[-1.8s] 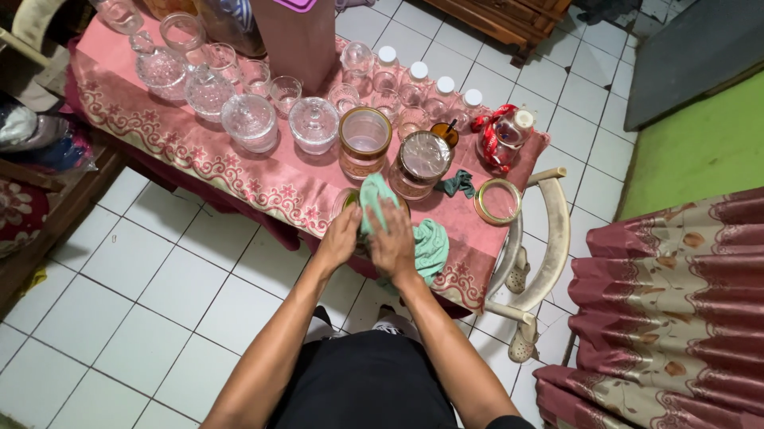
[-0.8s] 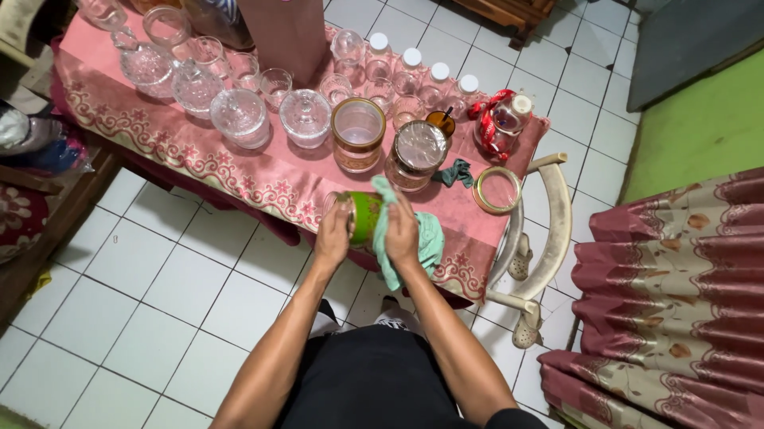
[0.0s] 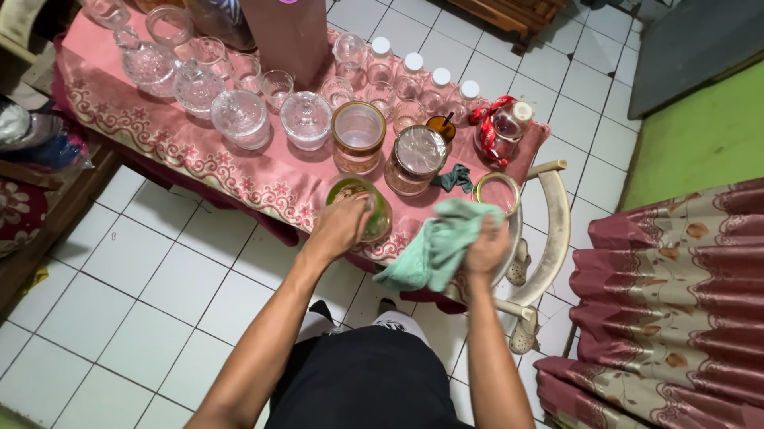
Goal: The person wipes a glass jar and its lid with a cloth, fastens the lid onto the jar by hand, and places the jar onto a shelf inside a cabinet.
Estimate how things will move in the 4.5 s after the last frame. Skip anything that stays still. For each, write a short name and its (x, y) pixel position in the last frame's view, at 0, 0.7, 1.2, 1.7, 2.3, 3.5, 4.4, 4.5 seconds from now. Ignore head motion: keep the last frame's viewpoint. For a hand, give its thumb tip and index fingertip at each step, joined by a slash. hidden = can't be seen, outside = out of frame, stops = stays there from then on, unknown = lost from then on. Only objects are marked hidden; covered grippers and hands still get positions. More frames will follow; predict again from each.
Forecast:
glass jar with green label: (359, 210) (362, 215) (373, 215) (378, 206) (382, 205) (374, 207) (373, 200) (374, 200)
mint green cloth: (438, 244) (419, 236) (421, 243) (418, 244) (420, 246) (410, 248) (413, 243) (416, 246)
left hand: (370, 213)/(367, 210) (370, 247)/(342, 194) (353, 246)/(366, 188) (377, 230)/(358, 175) (380, 237)/(381, 177) (369, 234)/(368, 175) (370, 229)/(349, 169) (371, 230)/(351, 169)
right hand: (489, 215)/(487, 215) (373, 244)/(370, 221) (375, 256)/(369, 232) (368, 245)/(372, 231) (363, 252)/(364, 238) (351, 252)/(364, 242) (361, 252)/(364, 227) (373, 245)/(379, 226)

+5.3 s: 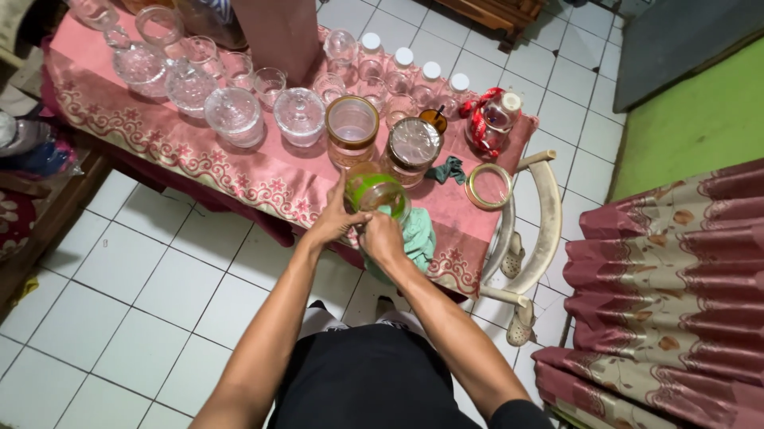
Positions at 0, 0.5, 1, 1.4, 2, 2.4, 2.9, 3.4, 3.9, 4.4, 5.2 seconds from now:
glass jar with green label: (374, 194) (357, 192) (355, 193) (364, 194) (368, 191) (363, 200) (370, 201) (370, 198) (370, 201) (368, 197) (361, 193)
mint green cloth: (413, 238) (407, 235) (406, 236) (408, 234) (406, 236) (411, 238) (408, 242) (413, 238) (410, 241) (391, 247) (383, 246)
left hand: (371, 218)/(340, 167) (354, 202)/(334, 162) (352, 216)/(334, 164) (361, 222)/(340, 168) (367, 219)/(345, 166) (362, 219)/(338, 170) (373, 226)/(359, 167) (372, 219)/(341, 167) (371, 224)/(352, 169) (369, 220)/(347, 169) (363, 207)/(342, 166)
right hand: (363, 230)/(362, 224) (363, 229)/(359, 220) (366, 231)/(357, 224) (347, 249)/(360, 235) (382, 234)/(374, 223) (353, 241)/(355, 229) (349, 250)/(366, 242) (372, 239)/(368, 231) (355, 255)/(372, 238) (376, 230)/(376, 222) (368, 200)/(364, 194)

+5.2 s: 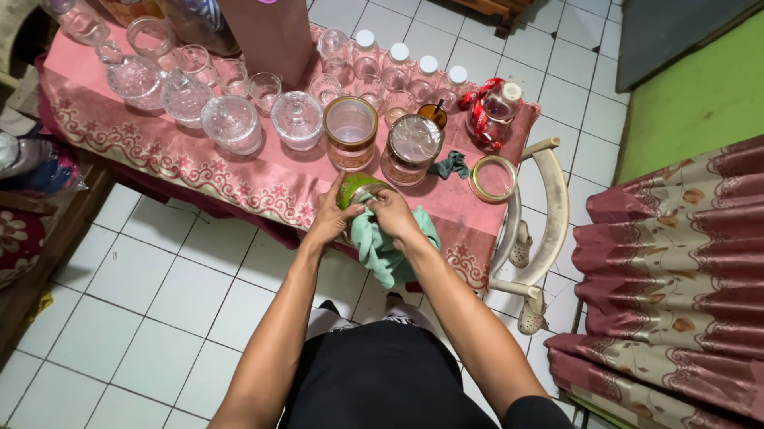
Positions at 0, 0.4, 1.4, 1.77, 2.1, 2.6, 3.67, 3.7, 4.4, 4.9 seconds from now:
glass jar with green label: (362, 197) (368, 201) (374, 202) (375, 203) (370, 202) (372, 202) (360, 209) (361, 210) (365, 219) (359, 223)
mint green cloth: (387, 248) (392, 246) (406, 246) (414, 240) (405, 247) (404, 248) (436, 254) stops
clear jar lid with gold rim: (492, 178) (492, 178) (492, 178) (492, 178) (492, 178) (492, 178) (496, 177) (497, 177) (443, 199) (364, 213)
left hand: (365, 211)/(341, 170) (371, 223)/(349, 173) (374, 221)/(354, 173) (374, 223)/(357, 173) (373, 216)/(352, 171) (372, 215)/(349, 172) (345, 205)/(339, 203) (345, 207)/(341, 207) (381, 249)/(336, 194) (375, 245)/(338, 197)
right hand: (370, 203)/(365, 197) (366, 213)/(358, 215) (371, 230)/(367, 228) (365, 223)/(360, 207) (367, 226)/(362, 222) (370, 228)/(366, 222) (485, 186)/(505, 165) (486, 185)/(510, 161) (422, 223)/(435, 178) (369, 248)/(343, 194)

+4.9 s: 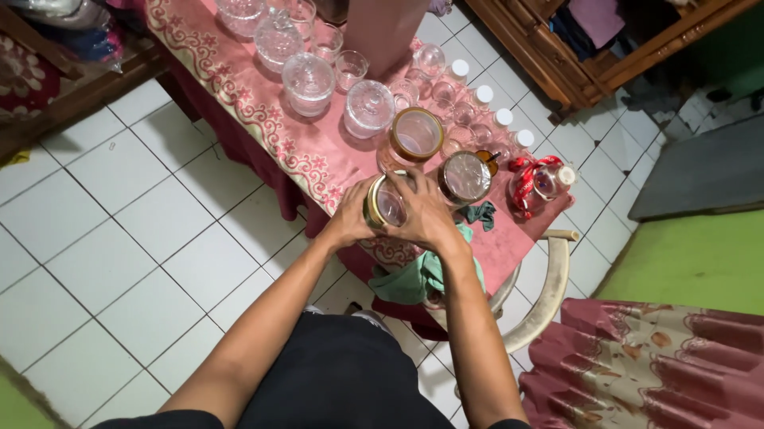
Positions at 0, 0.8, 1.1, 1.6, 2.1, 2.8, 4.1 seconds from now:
glass jar with green label: (384, 206) (386, 204) (387, 202) (384, 204) (382, 203) (391, 208) outside
clear jar lid with gold rim: (393, 200) (388, 197) (387, 196) (384, 194) (383, 193) (393, 200) outside
left hand: (389, 233)/(378, 174) (387, 235)/(377, 175) (388, 234)/(375, 174) (390, 230)/(375, 174) (385, 220)/(373, 172) (382, 235)/(375, 171) outside
right hand: (387, 232)/(390, 172) (406, 185)/(426, 173) (407, 181)/(430, 162) (378, 227)/(399, 167) (373, 221)/(399, 167) (387, 240)/(423, 206) outside

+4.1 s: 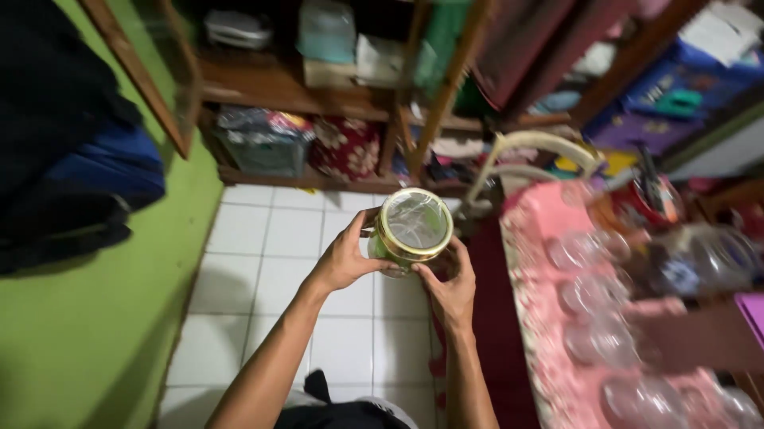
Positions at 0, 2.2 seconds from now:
glass jar with green label: (407, 236) outside
left hand: (395, 265)/(383, 209) outside

